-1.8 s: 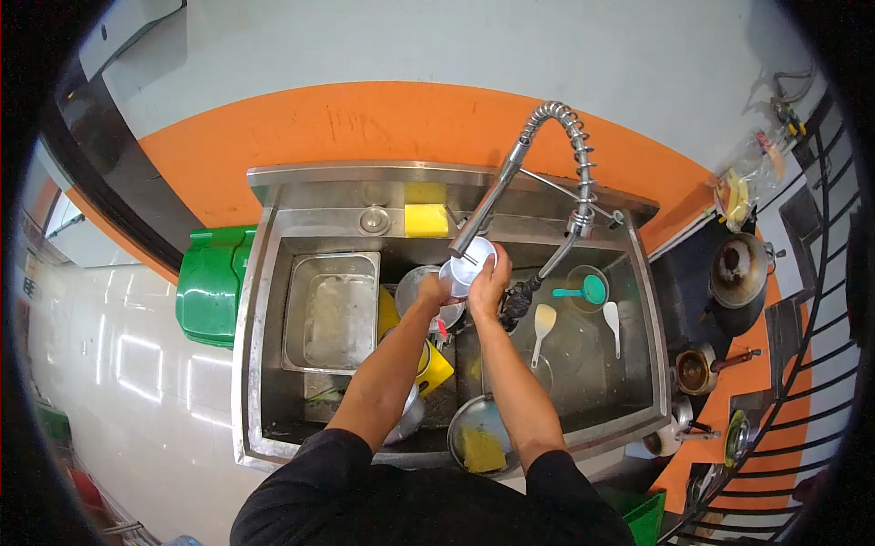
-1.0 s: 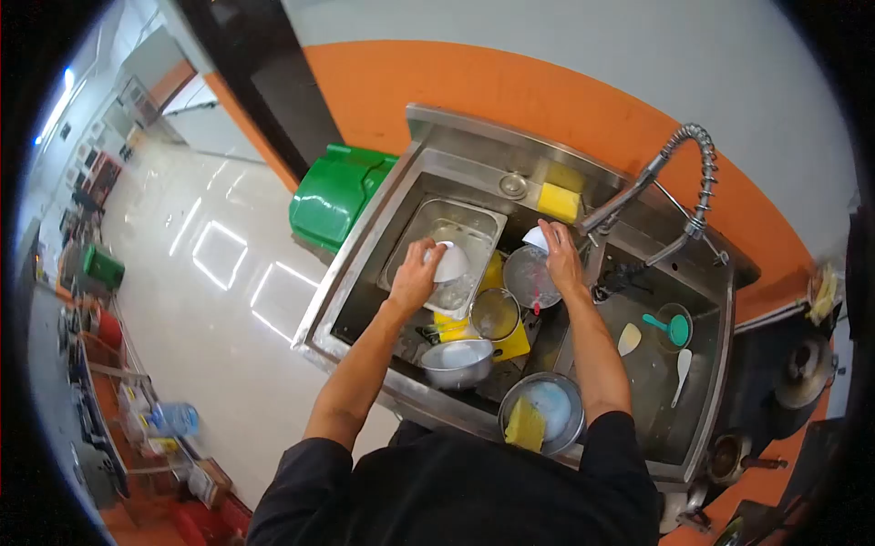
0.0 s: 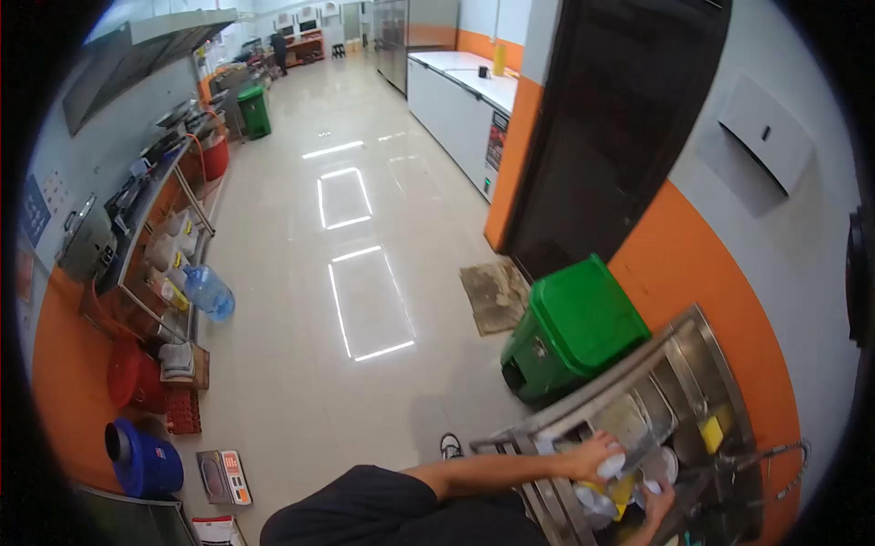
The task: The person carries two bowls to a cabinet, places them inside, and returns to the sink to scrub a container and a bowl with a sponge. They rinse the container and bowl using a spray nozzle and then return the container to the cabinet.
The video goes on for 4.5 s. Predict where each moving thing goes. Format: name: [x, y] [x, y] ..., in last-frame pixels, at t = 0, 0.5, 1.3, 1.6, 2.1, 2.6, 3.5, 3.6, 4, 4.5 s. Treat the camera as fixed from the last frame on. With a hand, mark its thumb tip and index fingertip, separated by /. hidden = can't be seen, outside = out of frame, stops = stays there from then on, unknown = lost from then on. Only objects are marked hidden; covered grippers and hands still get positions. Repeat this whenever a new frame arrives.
small white bowl: [652, 487] [646, 337] [465, 199] [439, 162] [370, 78] [339, 53] [323, 44] stops
small white bowl: [611, 464] [355, 296] [308, 198] [318, 151] [302, 161] [318, 71] [320, 42] [321, 43] [325, 39] [326, 37]
left hand: [601, 477]/[622, 447] [369, 288]/[354, 292] [315, 192]/[303, 202] [324, 144]/[315, 153] [302, 154]/[296, 165] [321, 71]/[315, 69] [321, 43]/[319, 40] [322, 43]/[321, 41] stops
right hand: [647, 482]/[660, 472] [647, 323]/[666, 327] [459, 190]/[465, 195] [439, 151]/[439, 158] [375, 73]/[372, 77] [338, 54]/[343, 49] [322, 45]/[325, 40] [322, 44]/[326, 40] [325, 40]/[328, 37] [330, 35]/[328, 38]

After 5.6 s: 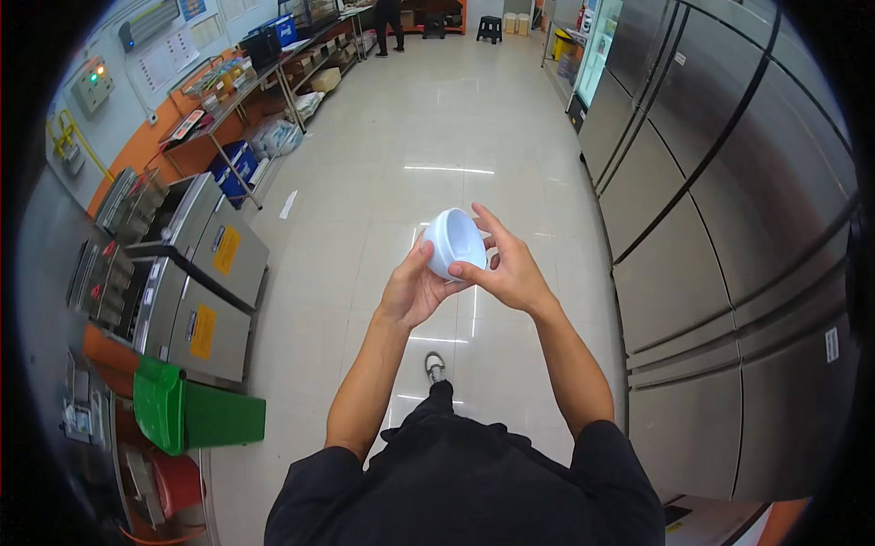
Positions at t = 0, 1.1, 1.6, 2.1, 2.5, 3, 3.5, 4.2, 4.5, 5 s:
small white bowl: [461, 242] [471, 38] [511, 107] [460, 41] [432, 11] [407, 7] outside outside outside outside
small white bowl: [440, 248] [435, 59] [399, 121] [403, 49] [406, 14] [397, 8] outside outside outside outside
left hand: [433, 233]/[453, 216] [424, 53]/[436, 57] [407, 115]/[397, 115] unknown
right hand: [450, 267]/[477, 207] [478, 33]/[476, 35] [507, 105]/[512, 105] unknown

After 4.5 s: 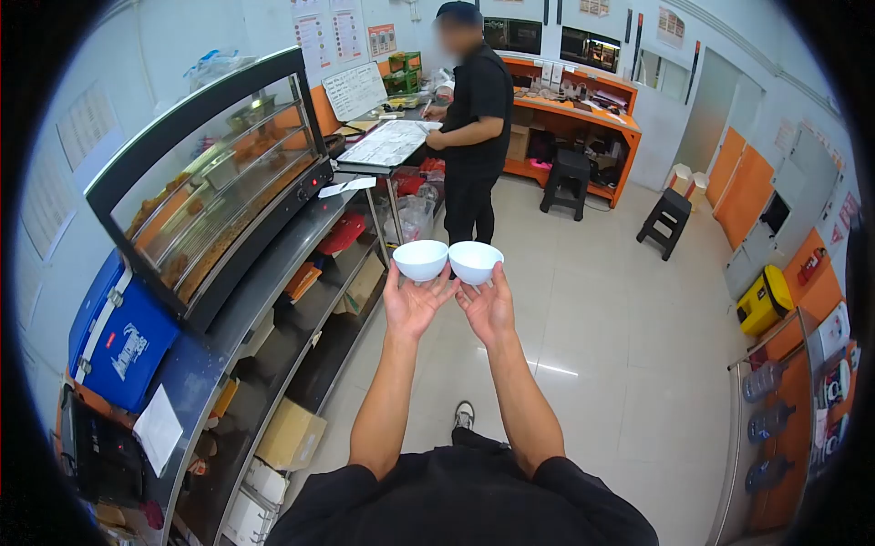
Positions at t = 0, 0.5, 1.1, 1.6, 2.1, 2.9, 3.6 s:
small white bowl: [474, 262] [460, 150] [506, 131] [583, 134] [681, 176] [798, 291] [812, 392]
small white bowl: [420, 259] [420, 154] [490, 131] [569, 127] [670, 168] [795, 283] [812, 384]
left hand: [391, 257]/[427, 249] [398, 151]/[417, 148] [492, 125]/[491, 121] [575, 130]/[573, 121] [671, 178]/[676, 163] [797, 279]/[798, 291] [815, 386]/[813, 390]
right hand: [503, 259]/[480, 253] [474, 146]/[468, 142] [497, 140]/[509, 120] [569, 143]/[585, 125] [668, 180]/[682, 165] [745, 400]/[735, 414] [814, 389]/[816, 399]

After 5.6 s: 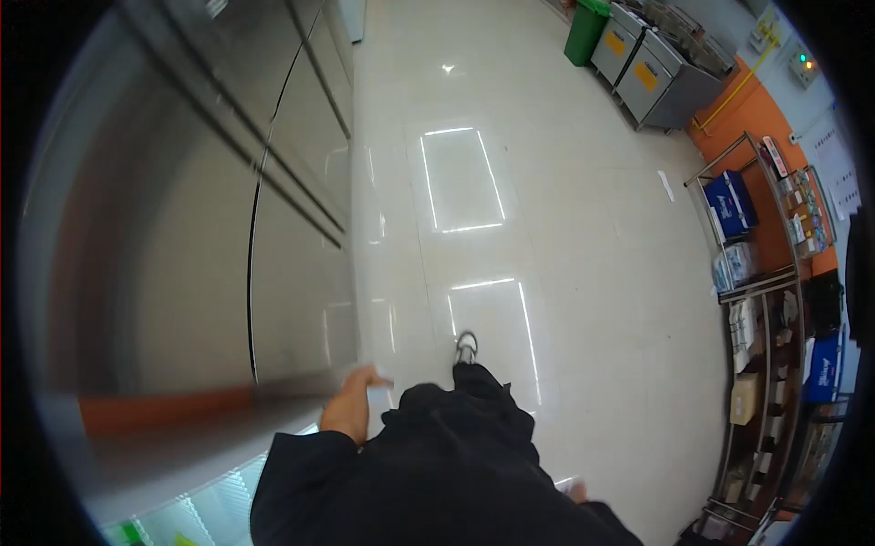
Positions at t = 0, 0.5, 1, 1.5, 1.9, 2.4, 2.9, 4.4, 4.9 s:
small white bowl: [565, 485] [547, 207] [490, 29] outside outside outside outside outside outside
small white bowl: [386, 397] [390, 216] [433, 37] outside outside outside outside outside outside
left hand: [392, 374]/[384, 363] [404, 195]/[385, 206] unknown
right hand: [581, 452]/[573, 455] [472, 85]/[476, 99] unknown

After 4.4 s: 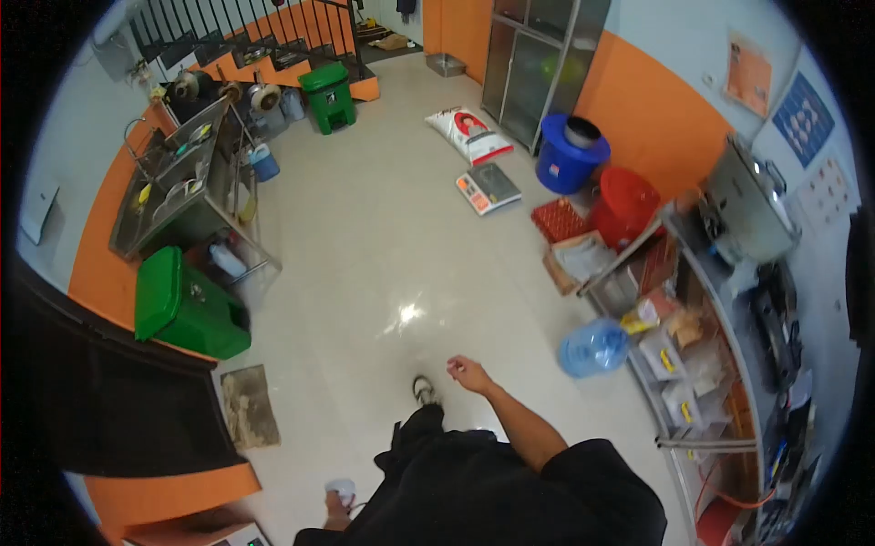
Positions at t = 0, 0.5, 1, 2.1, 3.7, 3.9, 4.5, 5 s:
small white bowl: [340, 490] [357, 181] [348, 116] outside hidden hidden hidden hidden
small white bowl: [340, 494] [356, 184] [346, 118] outside hidden hidden hidden hidden
metal-framed glass cabinet door: [548, 14] [548, 14] [548, 14] outside hidden hidden hidden hidden
left hand: [335, 478]/[339, 477] [358, 175]/[355, 181] [350, 113]/[346, 119] outside [361, 117]/[355, 123] [338, 122]/[340, 127] [233, 140]/[235, 143] [284, 126]/[288, 131]
right hand: [447, 365]/[449, 359] [511, 307]/[514, 307] [460, 81]/[461, 85] outside [419, 59]/[420, 57] [387, 83]/[387, 85] [213, 99]/[211, 100] [212, 130]/[213, 131]

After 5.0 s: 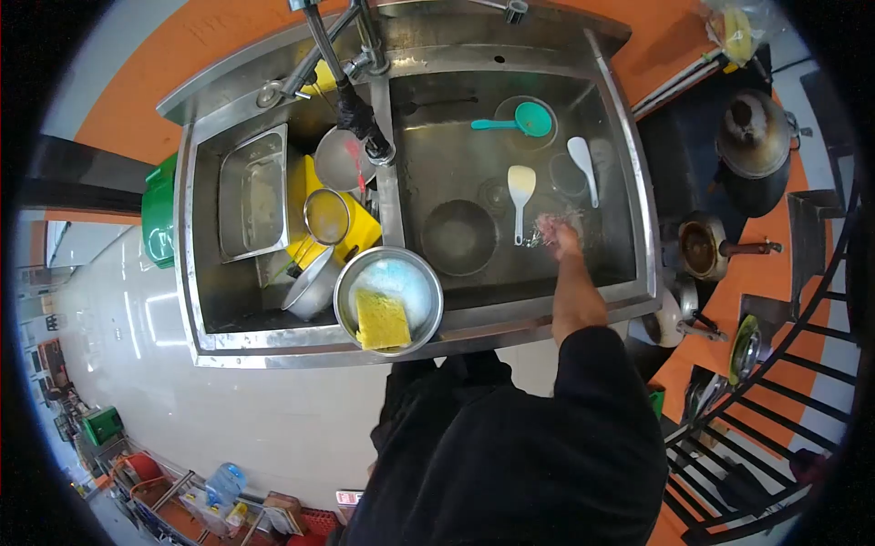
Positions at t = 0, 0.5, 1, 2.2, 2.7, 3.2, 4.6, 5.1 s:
clear round plastic container: [550, 229] [547, 211] [514, 162] [275, 250] [260, 255] [266, 252] [233, 238] [239, 223]
worn yellow-green sponge: [383, 319] [383, 319] [383, 319] [373, 302] [388, 304] [242, 269] [247, 250] [240, 245]
left hand: [380, 446]/[378, 442] [279, 370]/[279, 364] [201, 306]/[201, 295] [252, 277]/[259, 264] [240, 275]/[245, 258] [238, 276]/[242, 259] [219, 270]/[197, 224] [227, 257]/[204, 213]
right hand: [549, 212]/[546, 214] [580, 222]/[579, 224] [579, 170]/[566, 169] [382, 312]/[383, 292] [398, 316]/[399, 293] [251, 283]/[243, 252] [254, 289]/[239, 253] [252, 265]/[249, 249]

